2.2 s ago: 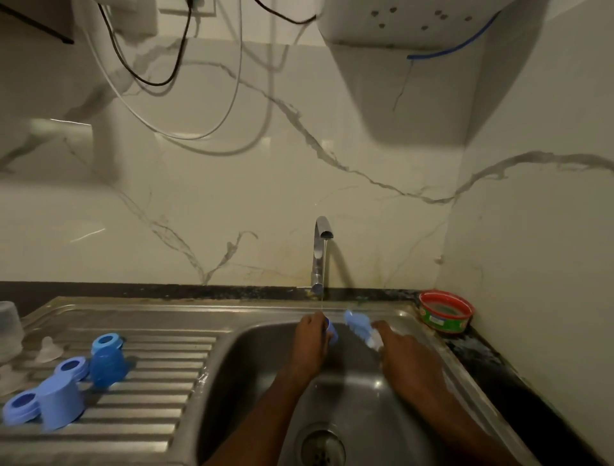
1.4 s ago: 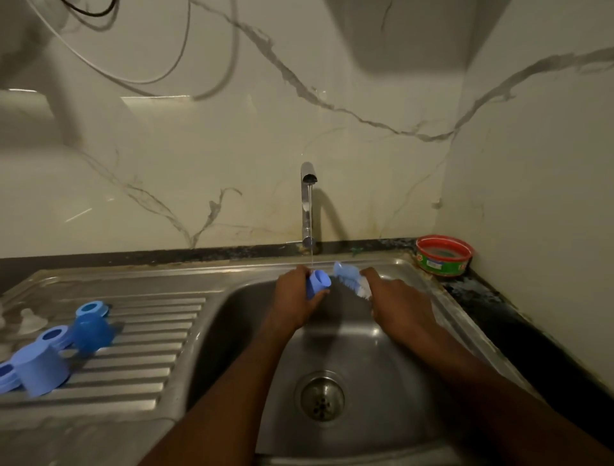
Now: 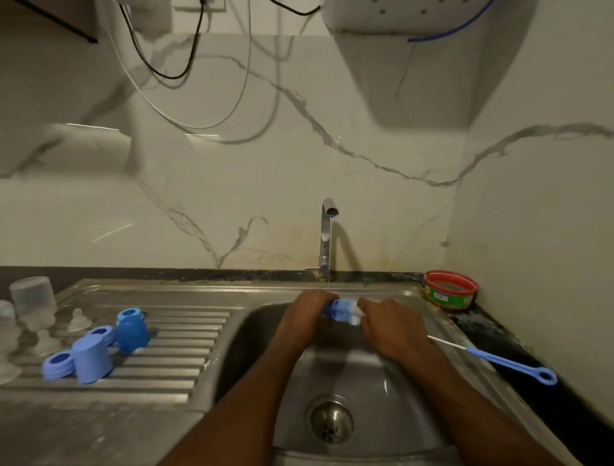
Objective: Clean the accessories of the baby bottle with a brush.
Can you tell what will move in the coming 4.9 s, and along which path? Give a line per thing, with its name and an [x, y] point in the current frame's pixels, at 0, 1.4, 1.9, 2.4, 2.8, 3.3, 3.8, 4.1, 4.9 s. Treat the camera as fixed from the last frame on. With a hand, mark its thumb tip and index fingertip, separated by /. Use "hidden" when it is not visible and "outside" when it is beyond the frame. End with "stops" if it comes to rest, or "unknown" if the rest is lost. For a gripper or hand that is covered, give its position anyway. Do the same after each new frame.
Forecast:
blue-handled bottle brush: [422, 335] [427, 318] [431, 330] [427, 337] [429, 333] [427, 336] [429, 342] stops

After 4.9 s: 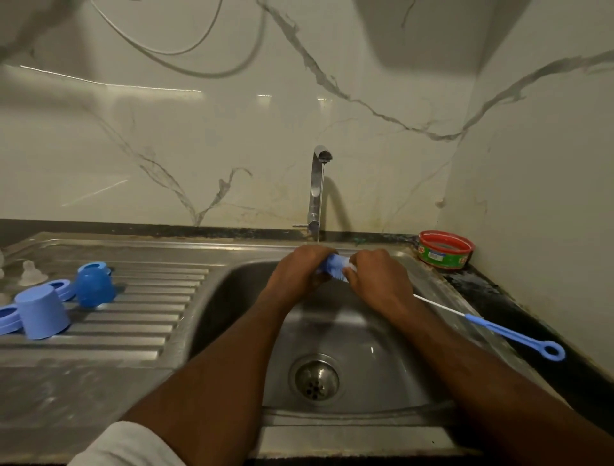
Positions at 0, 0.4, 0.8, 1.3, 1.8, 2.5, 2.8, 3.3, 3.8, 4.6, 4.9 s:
light blue bottle cap: [328, 264] [323, 256] [323, 272] [318, 278] [319, 280] [322, 281] [320, 276] [322, 274] [322, 278] [314, 283] [314, 279]
blue-handled bottle brush: [424, 300] [425, 301] [426, 283] [424, 295] [426, 289] [426, 278] [427, 301] [430, 305] [432, 301] [444, 292] [445, 294]
left hand: [332, 274]/[332, 253] [330, 269]/[327, 250] [337, 284]/[327, 259] [329, 286]/[322, 267] [329, 289]/[322, 268] [333, 303]/[332, 263] [331, 283]/[323, 264] [330, 282]/[325, 260] [334, 292]/[326, 261] [322, 293]/[313, 268] [321, 287]/[313, 266]
right hand: [343, 264]/[352, 263] [346, 261]/[354, 263] [343, 276]/[351, 272] [340, 272]/[348, 268] [341, 274]/[350, 271] [339, 270]/[347, 271] [344, 273]/[347, 272] [345, 270]/[353, 268] [345, 273]/[356, 273] [360, 282]/[368, 277] [362, 282]/[371, 277]

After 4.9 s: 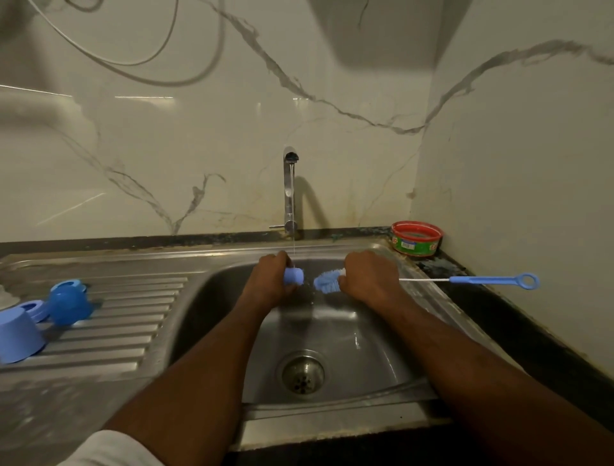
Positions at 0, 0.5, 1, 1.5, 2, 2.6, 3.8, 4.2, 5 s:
light blue bottle cap: [294, 277] [292, 281] [295, 266] [296, 259] [299, 276] [294, 289] [296, 265] [304, 275] [284, 292]
blue-handled bottle brush: [416, 280] [408, 285] [414, 283] [414, 284] [413, 284] [412, 287] [413, 287] [411, 285] [406, 292]
left hand: [300, 284]/[291, 265] [301, 290]/[292, 271] [302, 277]/[291, 261] [302, 269]/[288, 256] [300, 286]/[302, 258] [300, 294]/[292, 274] [304, 273]/[281, 240] [309, 282]/[294, 257] [289, 294]/[281, 273]
right hand: [338, 276]/[347, 271] [332, 281]/[342, 269] [349, 291]/[350, 282] [351, 300]/[352, 289] [349, 302]/[350, 293] [348, 304]/[350, 297] [345, 305]/[349, 297] [346, 301]/[348, 292] [323, 284]/[333, 283]

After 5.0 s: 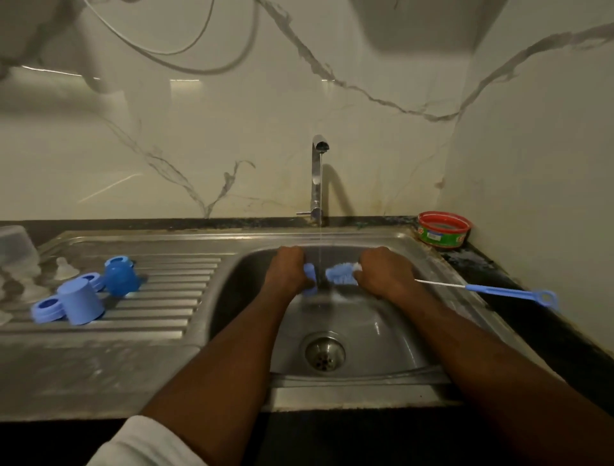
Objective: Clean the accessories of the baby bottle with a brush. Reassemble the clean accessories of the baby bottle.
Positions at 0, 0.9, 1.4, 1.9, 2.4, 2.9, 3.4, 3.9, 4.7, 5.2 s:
light blue bottle cap: [309, 277] [266, 268] [149, 241] [149, 247] [148, 254] stops
blue-handled bottle brush: [430, 282] [385, 284] [243, 262] [290, 280] [390, 281] [385, 261] [355, 192] [367, 175] [502, 229] [478, 219]
chrome tap lever: [303, 213] [303, 213] [303, 213] [303, 213] [303, 213] [303, 211] [316, 196] [316, 199] hidden hidden
left hand: [314, 279]/[307, 259] [272, 270]/[257, 248] [142, 249]/[131, 229] [170, 249]/[147, 224] [291, 239]/[286, 239] [302, 207]/[303, 218] [318, 206]/[318, 204] [333, 229]/[323, 204] [329, 256]/[322, 228] [308, 256]/[301, 226]
right hand: [348, 271]/[357, 270] [308, 267]/[313, 262] [182, 246]/[194, 244] [237, 266]/[244, 258] [337, 261]/[336, 257] [345, 260]/[345, 258] [344, 243]/[360, 246] [380, 228]/[379, 234] [472, 272]/[467, 248] [459, 278]/[489, 260]

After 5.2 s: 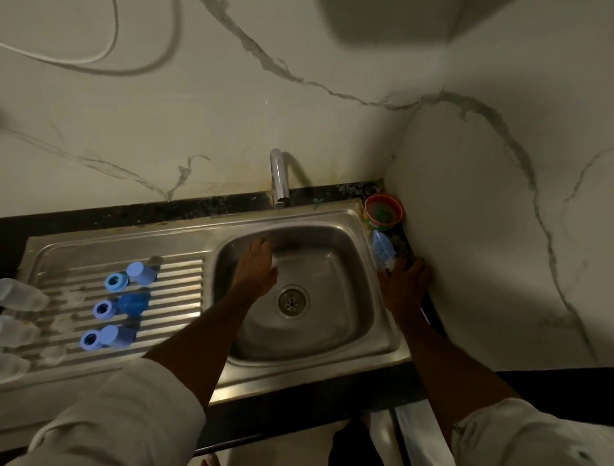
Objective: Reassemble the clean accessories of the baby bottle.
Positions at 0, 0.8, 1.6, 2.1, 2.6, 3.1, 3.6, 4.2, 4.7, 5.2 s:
blue-handled bottle brush: [395, 269] [338, 292] stops
periwinkle blue screw ring: [91, 340] [91, 340] [91, 340] [73, 332] [52, 323] [5, 236] outside [55, 281] [29, 263] [17, 288]
clear silicone nipple: [53, 355] [53, 355] hidden hidden hidden outside outside [5, 282] outside [0, 287]
left hand: [277, 269]/[268, 238] [141, 315]/[147, 285] [43, 346]/[54, 333] [46, 339]/[54, 331] [19, 317]/[30, 309] outside outside outside outside outside
right hand: [381, 275]/[404, 261] [207, 302]/[216, 276] [84, 358]/[83, 345] [77, 350]/[76, 338] [24, 342]/[33, 334] outside outside [27, 285]/[18, 269] [4, 283]/outside outside

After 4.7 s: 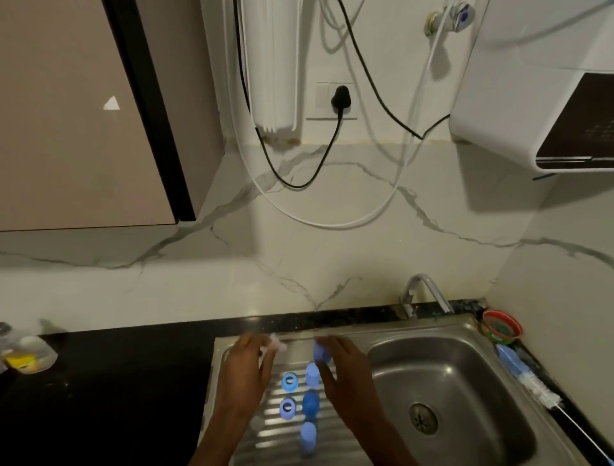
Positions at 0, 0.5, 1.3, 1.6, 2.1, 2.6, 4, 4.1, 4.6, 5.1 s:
periwinkle blue screw ring: [321, 352] [313, 371] [295, 375] [295, 372] [292, 369] [287, 380] [312, 342] [331, 367] [340, 387] [335, 385]
clear silicone nipple: [275, 344] [295, 371] [300, 376] [298, 371] [296, 370] [290, 381] [302, 350] [308, 357] [334, 392] [328, 390]
clear baby bottle: [217, 457] [217, 457] [217, 457] [217, 457] [217, 457] [217, 457] [253, 363] [246, 389] [242, 377] [253, 381]
left hand: [275, 346]/[273, 350] [296, 373]/[296, 371] [294, 365]/[291, 385] [298, 364]/[296, 382] [291, 362]/[291, 380] [287, 376]/[281, 396] [249, 378]/[247, 356] [250, 393]/[255, 378] [248, 390]/[248, 363] [263, 395]/[251, 372]
right hand: [321, 365]/[318, 346] [312, 380]/[319, 363] [300, 378]/[300, 367] [303, 379]/[297, 376] [304, 376]/[304, 382] [299, 381]/[299, 382] [311, 349]/[308, 337] [324, 373]/[323, 366] [331, 392]/[329, 374] [320, 390]/[319, 376]

